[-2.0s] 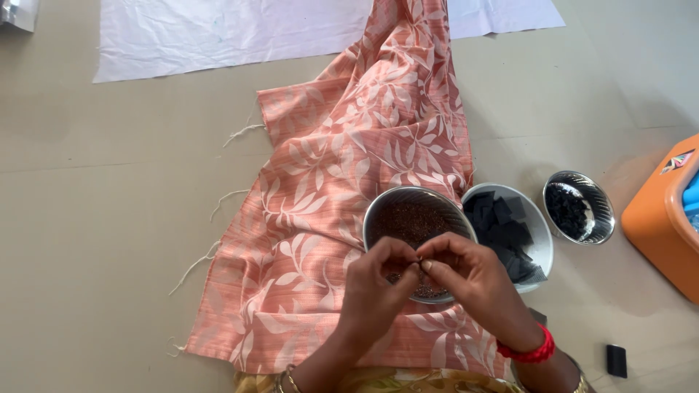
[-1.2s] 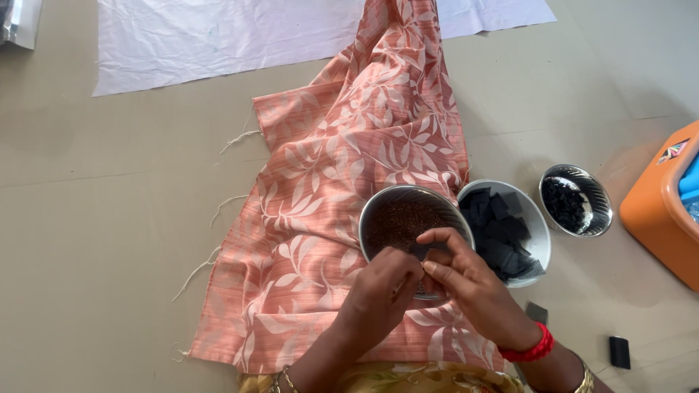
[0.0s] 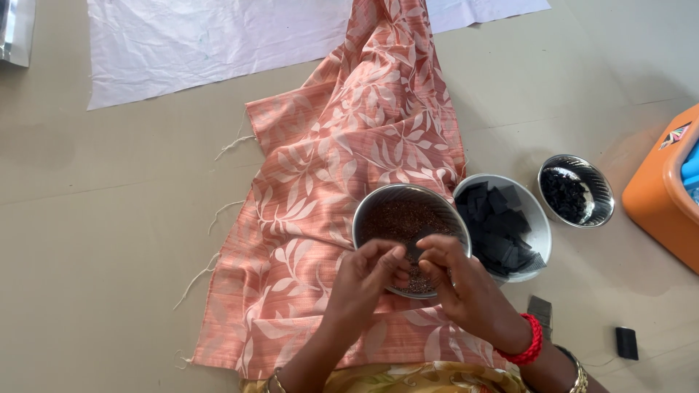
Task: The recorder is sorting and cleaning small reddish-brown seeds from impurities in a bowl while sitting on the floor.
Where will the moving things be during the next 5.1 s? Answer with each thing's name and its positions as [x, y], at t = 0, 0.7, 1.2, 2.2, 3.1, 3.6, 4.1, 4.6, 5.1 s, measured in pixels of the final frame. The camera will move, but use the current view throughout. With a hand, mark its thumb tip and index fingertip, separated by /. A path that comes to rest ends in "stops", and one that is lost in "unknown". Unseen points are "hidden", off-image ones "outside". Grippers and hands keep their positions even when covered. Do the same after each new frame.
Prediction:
black mesh square: [415, 249] [415, 249] [415, 249] [417, 244] [415, 261] [424, 266] stops
left hand: [398, 253]/[407, 255] [430, 298]/[435, 280] [404, 262]/[407, 254] [409, 246]/[399, 217] [403, 248]/[411, 243] [413, 252]/[423, 250] [409, 252]/[419, 250] [410, 254]/[421, 254] [413, 262]/[427, 262]
right hand: [424, 268]/[425, 241] [437, 267]/[428, 255] [570, 189]/[578, 180] [437, 239]/[430, 230] [444, 252]/[436, 242] [447, 255]/[433, 237] [437, 261]/[437, 256] [437, 282]/[425, 256] [436, 270]/[431, 261]

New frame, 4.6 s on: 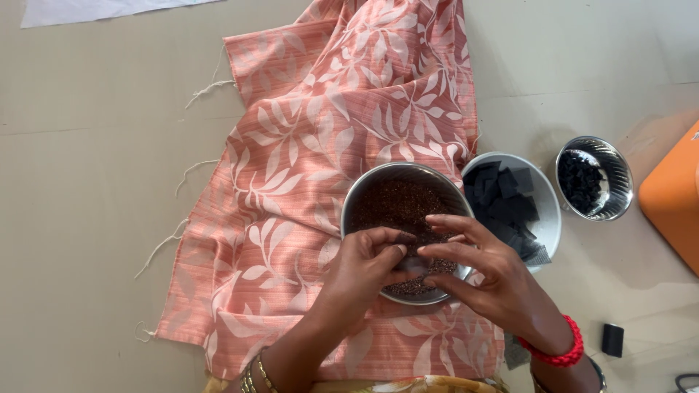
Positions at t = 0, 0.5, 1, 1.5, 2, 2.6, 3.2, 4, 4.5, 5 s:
black mesh square: [415, 258] [416, 253] [415, 254] [416, 255] [419, 254] [422, 248] [420, 248] [428, 249] [428, 257] [425, 259]
left hand: [403, 243]/[415, 244] [406, 252]/[422, 252] [409, 256]/[425, 258] [407, 255]/[424, 258] [412, 251]/[424, 263] [404, 255]/[411, 250] [413, 257]/[414, 249] [415, 265]/[415, 244] [418, 262]/[420, 256] [417, 260]/[420, 250]
right hand: [431, 281]/[421, 250] [431, 265]/[427, 254] [431, 258]/[429, 248] [432, 260]/[428, 250] [431, 256]/[431, 244] [442, 259]/[431, 241] [432, 260]/[429, 250] [447, 256]/[438, 239] [439, 262]/[431, 249] [436, 263]/[426, 254]

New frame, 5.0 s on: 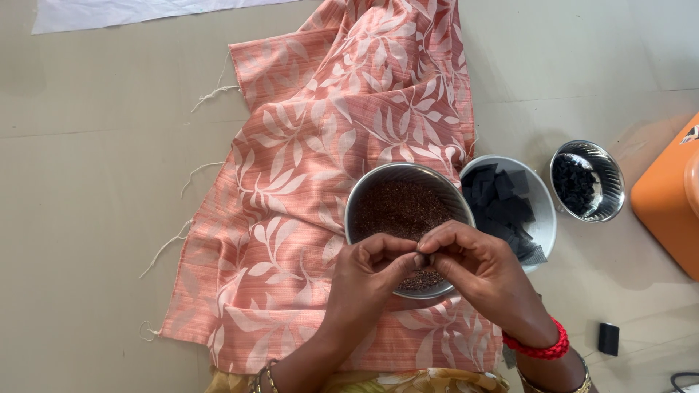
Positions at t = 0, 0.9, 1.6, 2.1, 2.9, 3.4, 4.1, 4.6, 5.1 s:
left hand: [416, 259]/[419, 249] [423, 269]/[423, 258] [404, 271]/[409, 268] [421, 281]/[423, 273] [434, 289]/[433, 278] [407, 268]/[402, 256] [412, 267]/[404, 255] [417, 274]/[415, 264] [420, 256]/[428, 247]
right hand: [435, 262]/[425, 253] [440, 259]/[429, 252] [428, 295]/[415, 272] [435, 262]/[434, 261] [431, 257]/[427, 248] [422, 296]/[407, 250] [442, 260]/[438, 214] [434, 273]/[415, 238] [444, 266]/[440, 241]

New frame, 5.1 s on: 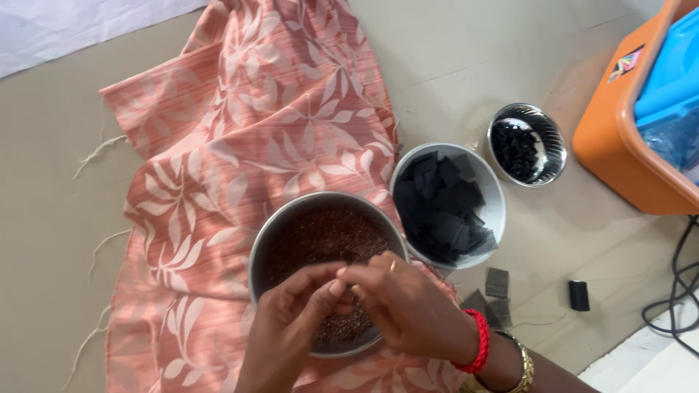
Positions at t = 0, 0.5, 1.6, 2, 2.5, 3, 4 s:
black mesh square: hidden hidden hidden [469, 188] [323, 244] [324, 251] [304, 271]
black mesh square: hidden hidden hidden [471, 188] [332, 239] [335, 242] [347, 218]
left hand: [337, 286]/[347, 271] [355, 310]/[356, 308] [322, 286]/[325, 273] [321, 298]/[324, 280] [299, 290]/[290, 260] [309, 271]/[299, 245] [286, 267]/[288, 266]
right hand: [362, 292]/[350, 268] [373, 281]/[357, 256] [445, 224]/[449, 202] [470, 197]/[478, 172] [336, 223]/[328, 216] [350, 232]/[348, 221] [359, 221]/[353, 210]

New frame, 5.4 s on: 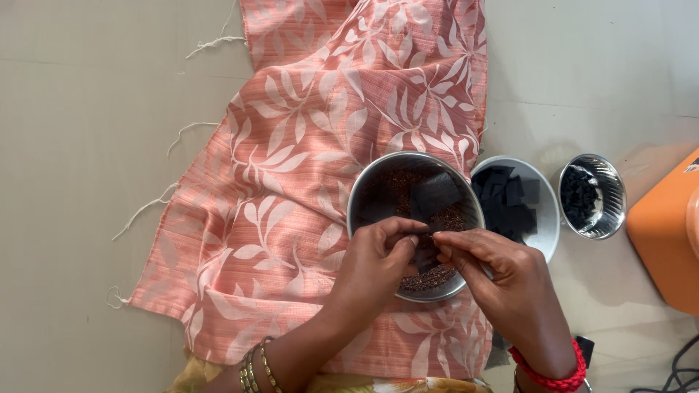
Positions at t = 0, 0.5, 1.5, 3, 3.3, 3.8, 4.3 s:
left hand: [413, 237]/[427, 231] [415, 236]/[428, 231] [415, 239]/[425, 233] [405, 228]/[405, 215] [405, 233]/[413, 228] [409, 238]/[418, 236] [414, 239]/[422, 239]
right hand: [455, 254]/[441, 234] [463, 255]/[457, 240] [453, 245]/[446, 231] [435, 259]/[432, 248] [436, 261]/[434, 249] [445, 250]/[445, 241] [446, 242]/[452, 236]

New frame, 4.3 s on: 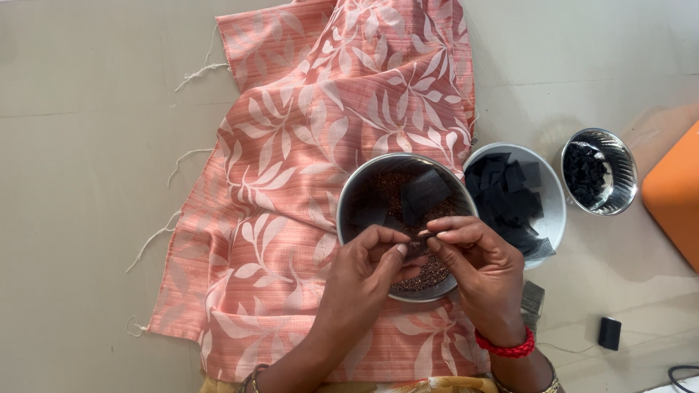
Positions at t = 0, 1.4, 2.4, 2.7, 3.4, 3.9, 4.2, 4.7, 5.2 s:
black mesh square: [416, 247] [435, 264] [448, 284] [440, 289] [427, 282] [420, 288] [431, 285] [420, 287] [428, 287]
left hand: [402, 246]/[412, 245] [419, 274]/[424, 262] [426, 303]/[429, 266] [425, 298]/[420, 272] [425, 286]/[423, 277] [412, 285]/[414, 282] [424, 293]/[421, 281] [414, 288]/[407, 273] [421, 292]/[412, 277]
right hand: [436, 246]/[441, 239] [434, 276]/[427, 252] [455, 286]/[445, 272] [446, 292]/[436, 278] [435, 290]/[426, 282] [429, 292]/[427, 281] [436, 284]/[429, 278] [443, 291]/[441, 247] [426, 287]/[425, 252]

